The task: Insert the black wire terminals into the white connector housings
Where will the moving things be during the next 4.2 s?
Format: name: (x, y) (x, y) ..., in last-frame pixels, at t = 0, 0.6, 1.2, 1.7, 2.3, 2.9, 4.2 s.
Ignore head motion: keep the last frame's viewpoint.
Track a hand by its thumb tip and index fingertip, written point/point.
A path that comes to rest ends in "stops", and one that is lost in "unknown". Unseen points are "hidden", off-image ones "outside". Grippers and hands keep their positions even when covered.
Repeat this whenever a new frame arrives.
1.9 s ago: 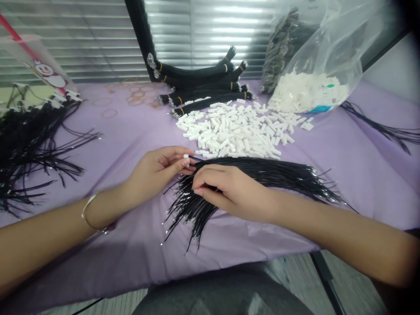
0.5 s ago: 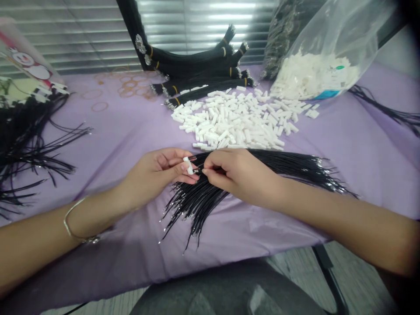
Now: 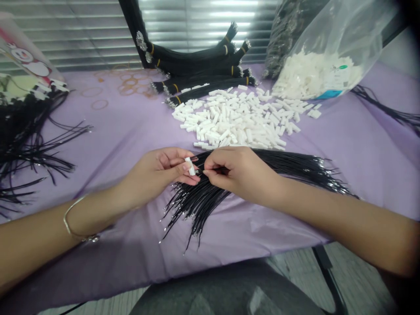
white connector housing: (190, 166) (190, 167) (190, 166) (185, 158) (185, 159) (188, 163) (192, 168)
black wire with metal terminals: (268, 164) (265, 164) (264, 161) (256, 152) (257, 152) hidden hidden
left hand: (196, 167)/(200, 161) (198, 167)/(200, 163) (198, 165)/(200, 163) (191, 156)/(195, 154) (192, 156)/(195, 154) (194, 163)/(199, 158) (199, 168)/(204, 166)
right hand: (211, 173)/(212, 177) (204, 173)/(206, 180) (204, 173)/(204, 177) (197, 196)/(198, 199) (198, 192)/(198, 195) (211, 157)/(214, 163) (209, 164)/(212, 169)

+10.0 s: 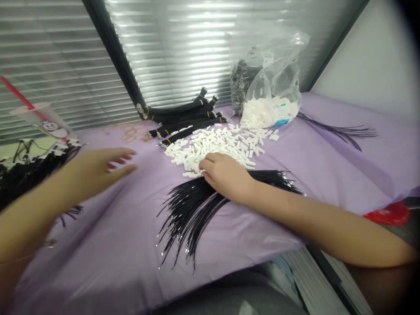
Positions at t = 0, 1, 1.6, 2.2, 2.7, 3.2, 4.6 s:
white connector housing: hidden (194, 170) (191, 168) (192, 170) (192, 171) (184, 174) (184, 179)
right hand: (202, 174)/(199, 174) (197, 172)/(199, 171) (194, 198)/(194, 203) (196, 227)/(196, 230) (192, 222)/(194, 225) (190, 207)/(185, 208) (194, 184)/(196, 187)

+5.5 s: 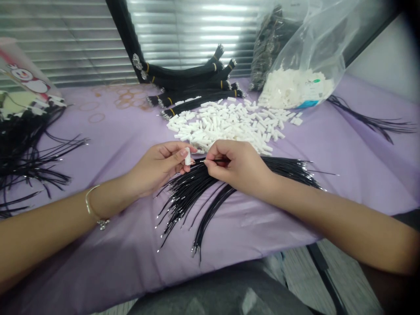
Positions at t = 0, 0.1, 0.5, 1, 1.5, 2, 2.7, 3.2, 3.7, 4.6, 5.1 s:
right hand: (211, 164)/(212, 167) (211, 165)/(211, 167) (208, 167)/(207, 168) (205, 161)/(199, 161) (205, 168)/(204, 166) (196, 183)/(193, 184) (195, 206)/(199, 207) (205, 161)/(207, 163) (205, 162)/(207, 164) (199, 219)/(202, 223) (205, 229)/(206, 230)

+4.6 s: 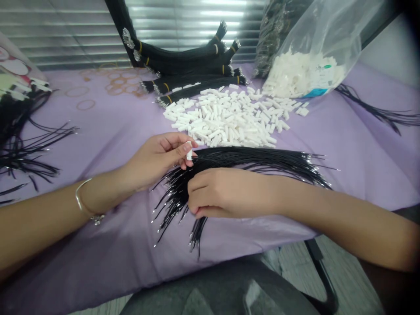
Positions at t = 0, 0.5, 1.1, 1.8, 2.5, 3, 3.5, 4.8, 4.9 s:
white connector housing: (190, 151) (189, 152) (189, 152) (189, 152) (189, 152) (190, 154) (189, 153) (192, 160) (193, 161)
left hand: (196, 145)/(198, 149) (195, 145)/(198, 149) (195, 145)/(197, 149) (195, 144)/(197, 148) (193, 148)/(198, 149) (195, 150)/(198, 153) (195, 149)/(197, 155) (198, 159)/(200, 162) (199, 161)/(200, 164)
right hand: (198, 214)/(200, 218) (204, 224)/(204, 225) (201, 190)/(193, 195) (201, 169)/(204, 175) (210, 140)/(213, 150) (209, 147)/(209, 153) (210, 149)/(209, 151) (206, 155)/(209, 157) (205, 156)/(208, 158)

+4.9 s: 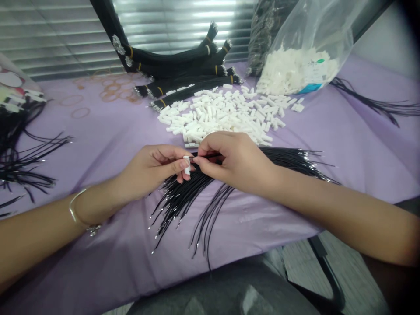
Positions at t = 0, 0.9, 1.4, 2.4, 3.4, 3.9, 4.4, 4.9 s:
white connector housing: (187, 165) (187, 167) (189, 167) (186, 155) (180, 148) (180, 149) (179, 150) (181, 153)
black wire with metal terminals: (264, 152) (264, 153) (264, 153) (271, 151) (255, 153) (255, 153) stops
left hand: (193, 165)/(195, 168) (195, 166)/(196, 168) (196, 166)/(196, 170) (190, 156)/(192, 148) (182, 145)/(184, 144) (184, 149)/(183, 146) (186, 149)/(190, 141) (186, 154)/(187, 143)
right hand: (199, 160)/(202, 161) (198, 161)/(204, 165) (196, 161)/(202, 168) (204, 150)/(202, 148) (190, 201)/(192, 202) (188, 197)/(191, 200) (196, 168)/(197, 173) (202, 160)/(205, 164)

